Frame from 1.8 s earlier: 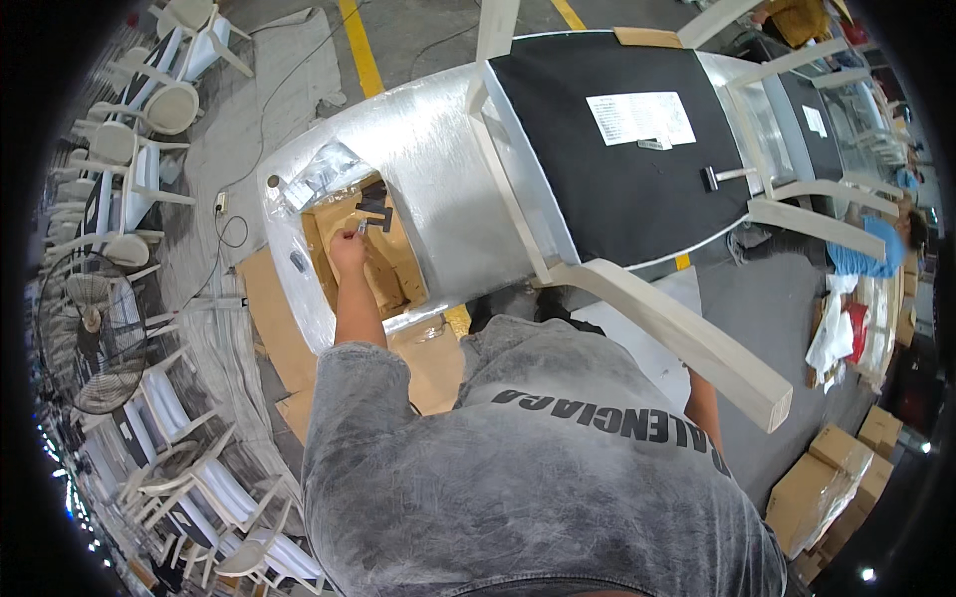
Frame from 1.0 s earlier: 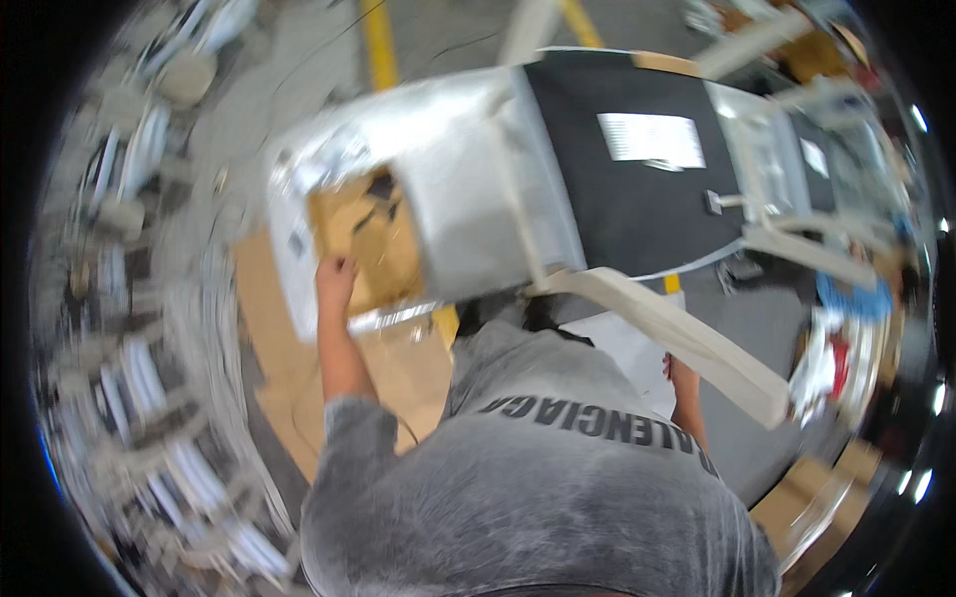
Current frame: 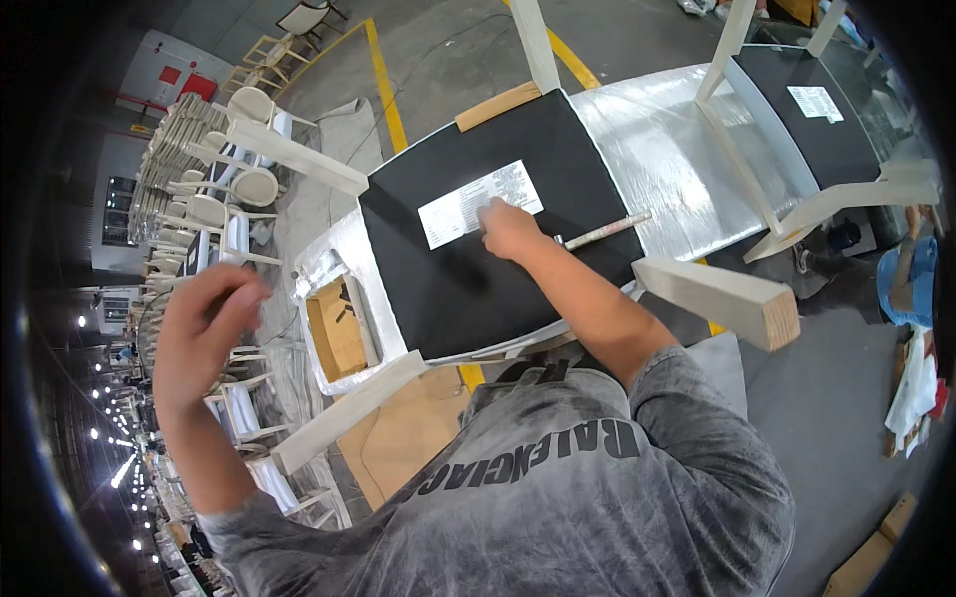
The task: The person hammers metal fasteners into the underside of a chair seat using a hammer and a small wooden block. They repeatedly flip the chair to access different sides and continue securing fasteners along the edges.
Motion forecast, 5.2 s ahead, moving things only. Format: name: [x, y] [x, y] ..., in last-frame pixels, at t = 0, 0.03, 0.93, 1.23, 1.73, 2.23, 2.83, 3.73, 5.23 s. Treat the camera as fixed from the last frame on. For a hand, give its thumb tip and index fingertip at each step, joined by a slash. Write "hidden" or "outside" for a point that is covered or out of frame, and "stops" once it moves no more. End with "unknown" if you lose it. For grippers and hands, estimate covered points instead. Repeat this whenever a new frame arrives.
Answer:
brown cardboard angle block: [497, 106] [497, 106] [497, 106] [497, 106] [497, 106] [476, 112] [489, 113] [484, 115] [502, 156]
small dark metal plate: hidden hidden hidden [543, 184] [454, 142] [455, 129] [455, 130] [455, 131] hidden
left hand: [252, 286]/[257, 299] [278, 258]/[278, 271] [371, 223]/[366, 223] [521, 172]/[509, 175] [452, 145]/[452, 140] [451, 134]/[449, 128] [451, 140]/[450, 131] [450, 139]/[449, 130] [449, 125]/[449, 124]
right hand: [489, 229]/[484, 221] [492, 228]/[488, 221] [533, 222]/[543, 223] [538, 201]/[546, 204] [532, 191]/[535, 191] [482, 89]/[489, 87] [475, 125]/[472, 114] [478, 134]/[468, 113] [496, 256]/[489, 251]

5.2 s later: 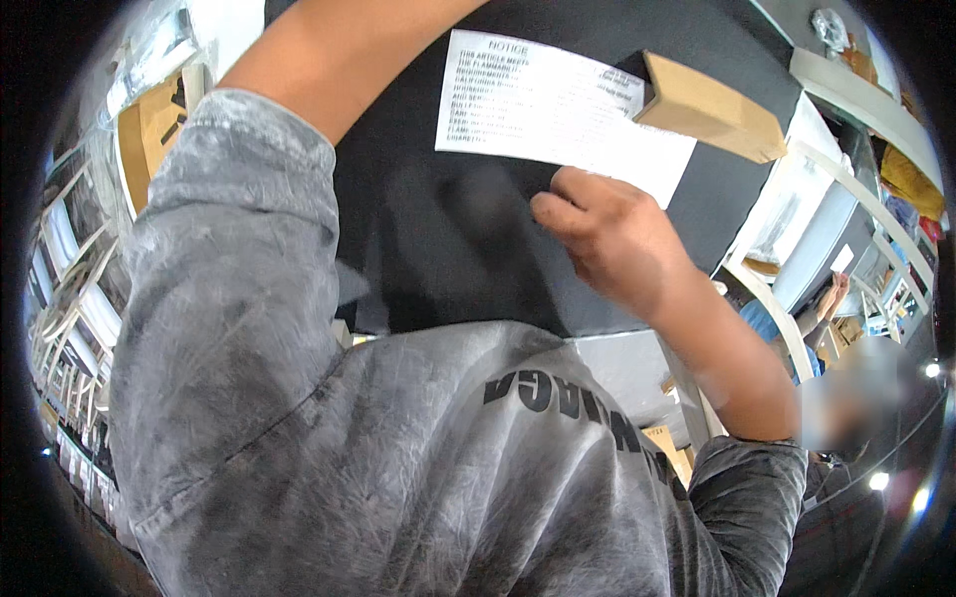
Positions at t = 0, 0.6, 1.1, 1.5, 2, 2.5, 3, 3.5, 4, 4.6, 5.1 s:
right hand: [562, 230]/[558, 218] [696, 5]/[694, 6] outside outside outside outside outside outside outside outside [685, 289]/[698, 264]

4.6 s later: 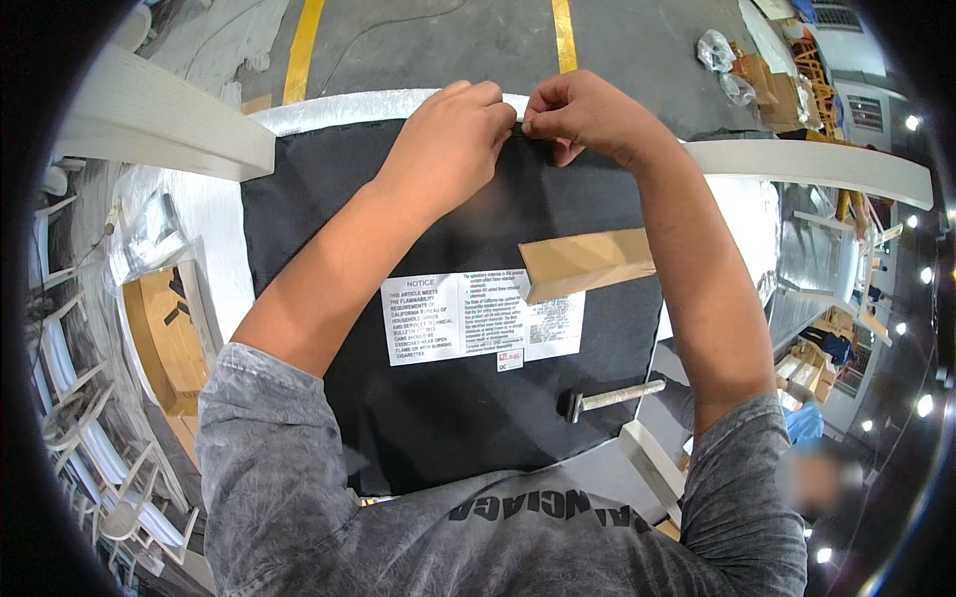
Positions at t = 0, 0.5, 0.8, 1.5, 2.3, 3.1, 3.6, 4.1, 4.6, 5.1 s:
small hammer: [608, 398] [607, 400] [592, 405] [581, 204] [603, 161] [650, 160] [590, 164] [560, 243] stops
left hand: [502, 133]/[503, 122] [494, 127]/[498, 118] [493, 127]/[497, 116] [500, 130]/[501, 120] [503, 132]/[504, 122] [499, 128]/[502, 118] [500, 127]/[500, 117] [472, 124]/[475, 101] [468, 124]/[468, 102] [467, 126]/[467, 111]
right hand: [527, 125]/[534, 131] [622, 400]/[627, 376] [619, 410]/[617, 396] [590, 235]/[602, 222] [588, 199]/[601, 186] [595, 194]/[610, 183] [581, 210]/[596, 197] [549, 353]/[534, 336] [507, 399]/[502, 389] [512, 395]/[513, 385]

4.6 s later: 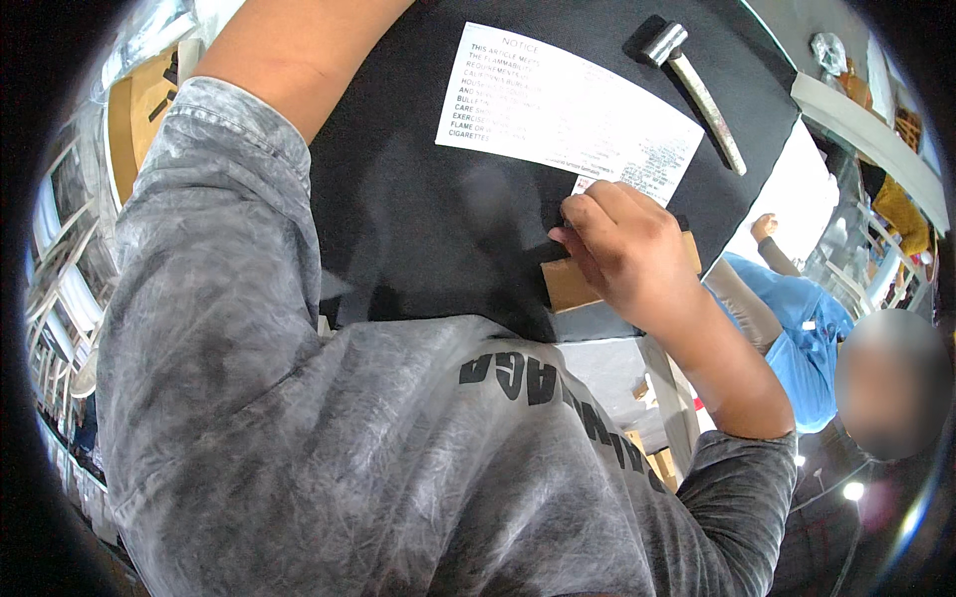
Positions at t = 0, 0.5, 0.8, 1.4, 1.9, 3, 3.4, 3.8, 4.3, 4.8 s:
right hand: [571, 237]/[576, 221] [571, 238]/[577, 225] [674, 114]/[675, 105] outside outside outside outside outside outside [710, 120]/[719, 103]

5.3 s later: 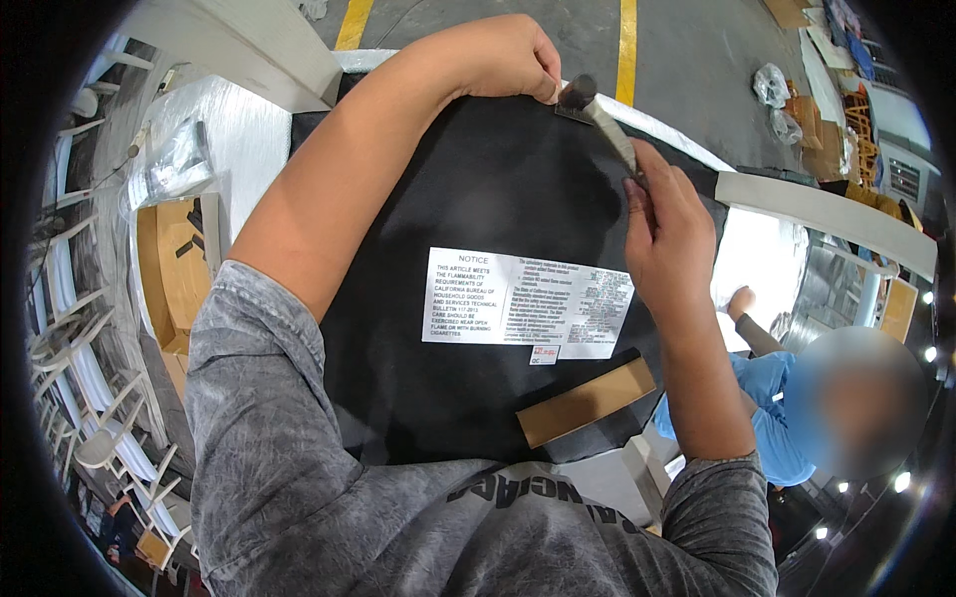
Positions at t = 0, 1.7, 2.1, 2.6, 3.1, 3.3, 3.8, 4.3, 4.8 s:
small hammer: [611, 133] [667, 200] [649, 180] [738, 197] [737, 207] [645, 151] [871, 254] [719, 243] [597, 544]
brown cardboard angle block: [587, 401] [587, 401] [587, 401] [587, 401] [587, 401] [587, 401] [587, 401] [587, 401] [542, 500]
left hand: [549, 100]/[543, 97] [541, 99]/[540, 91] [560, 115]/[553, 100] [551, 108]/[539, 97] [532, 94]/[542, 86] [545, 104]/[539, 92] [545, 87]/[579, 90] [572, 371]/[550, 313] [523, 497]/[508, 457]
right hand: [636, 188]/[636, 147] [626, 227]/[640, 211] [642, 220]/[653, 205] [680, 213]/[700, 202] [648, 209]/[657, 197] [627, 191]/[644, 171] [818, 198]/[810, 197] [695, 267]/[681, 252] [579, 535]/[567, 524]

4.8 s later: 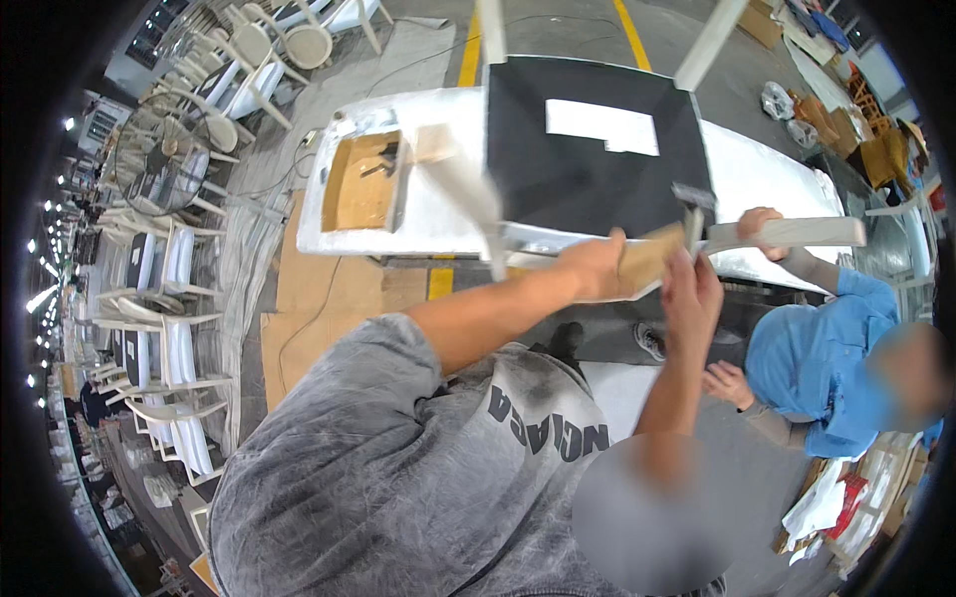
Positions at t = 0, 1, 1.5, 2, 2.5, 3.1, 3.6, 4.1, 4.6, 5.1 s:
small hammer: [693, 227] [447, 191] [451, 164] hidden hidden hidden hidden hidden hidden hidden
brown cardboard angle block: [647, 260] [346, 191] hidden hidden hidden hidden hidden hidden hidden hidden
cane-back armchair with pale blue seat: hidden hidden [302, 592] [302, 592] [302, 592] [302, 592] [302, 592] [305, 596] outside [320, 569]
left hand: [634, 293]/[614, 253] [354, 202]/[334, 211] [297, 227]/[298, 227] [248, 364]/[250, 360] [188, 533]/[200, 527] outside outside outside outside [289, 568]/[312, 568]
right hand: [682, 248]/[670, 255] [441, 208]/[451, 206] [442, 168]/[458, 174] [245, 212]/[250, 213] [271, 335]/[273, 336] [194, 499]/[195, 497] [258, 562]/[258, 559] [278, 585]/[277, 581] [268, 578]/[274, 561] outside

